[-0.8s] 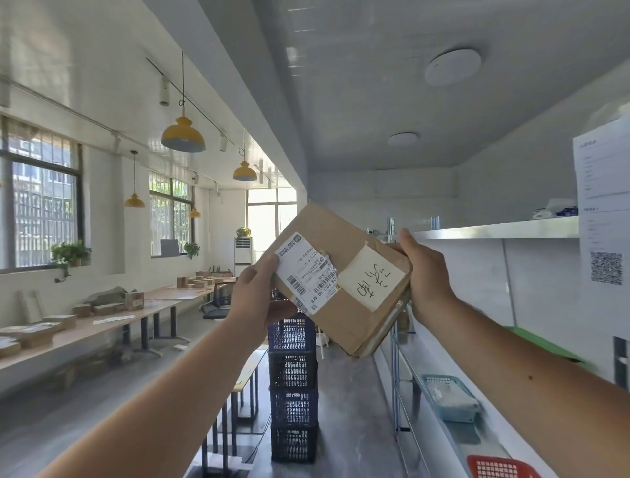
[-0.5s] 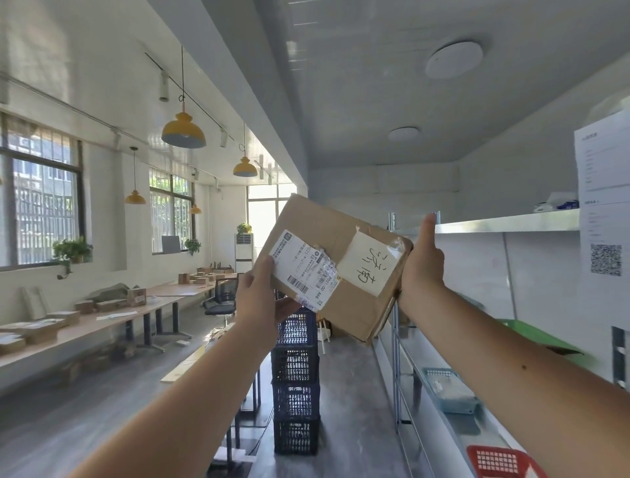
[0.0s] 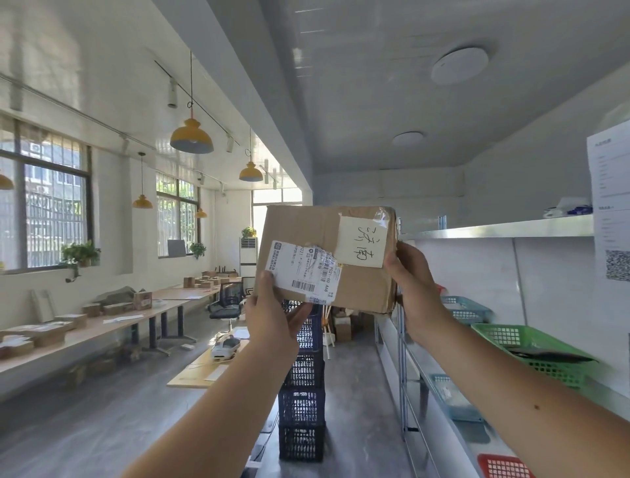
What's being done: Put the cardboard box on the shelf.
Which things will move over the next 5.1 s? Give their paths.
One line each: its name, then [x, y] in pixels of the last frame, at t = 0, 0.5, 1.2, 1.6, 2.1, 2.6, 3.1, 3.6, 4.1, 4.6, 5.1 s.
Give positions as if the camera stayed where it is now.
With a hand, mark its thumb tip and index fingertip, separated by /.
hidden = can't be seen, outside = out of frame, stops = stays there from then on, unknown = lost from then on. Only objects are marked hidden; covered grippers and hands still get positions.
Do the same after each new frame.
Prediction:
cardboard box with 济南 note: [328, 257] [317, 240] [334, 242] [333, 265] [355, 295] [353, 293] [352, 292] [354, 295] [437, 323] outside hidden
left hand: [271, 273]/[278, 280] [272, 279]/[280, 278] [267, 265]/[287, 272] [246, 244]/[270, 248] [310, 281]/[326, 299] [302, 292]/[331, 299] [299, 283]/[316, 276] [301, 277]/[333, 287] [382, 297]/[419, 311] [574, 356]/outside unknown
right hand: [383, 249]/[382, 241] [383, 276]/[395, 235] [381, 249]/[399, 233] [397, 251]/[395, 244] [417, 235]/[379, 253] [391, 260]/[377, 275] [394, 261]/[368, 268] [399, 271]/[376, 281] [498, 301]/[467, 309] outside unknown

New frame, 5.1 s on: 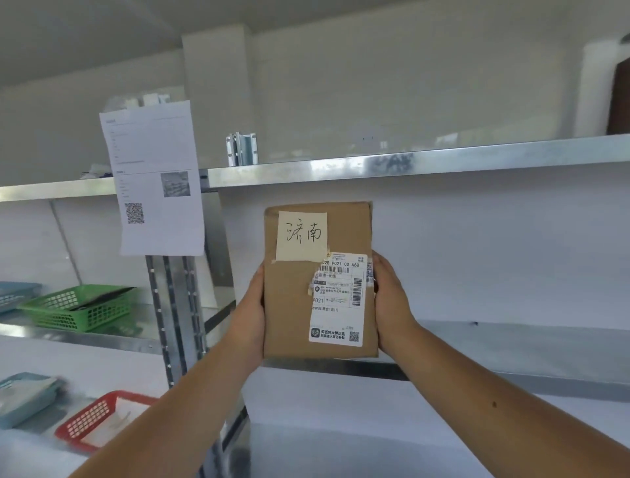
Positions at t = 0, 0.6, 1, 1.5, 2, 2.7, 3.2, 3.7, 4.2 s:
cardboard box with 济南 note: [320, 281] [567, 285] outside outside outside outside outside outside outside
left hand: [265, 264]/[293, 265] [491, 261]/[520, 271] outside outside outside outside outside outside outside
right hand: [369, 256]/[354, 254] outside/[605, 262] outside outside outside outside outside outside outside

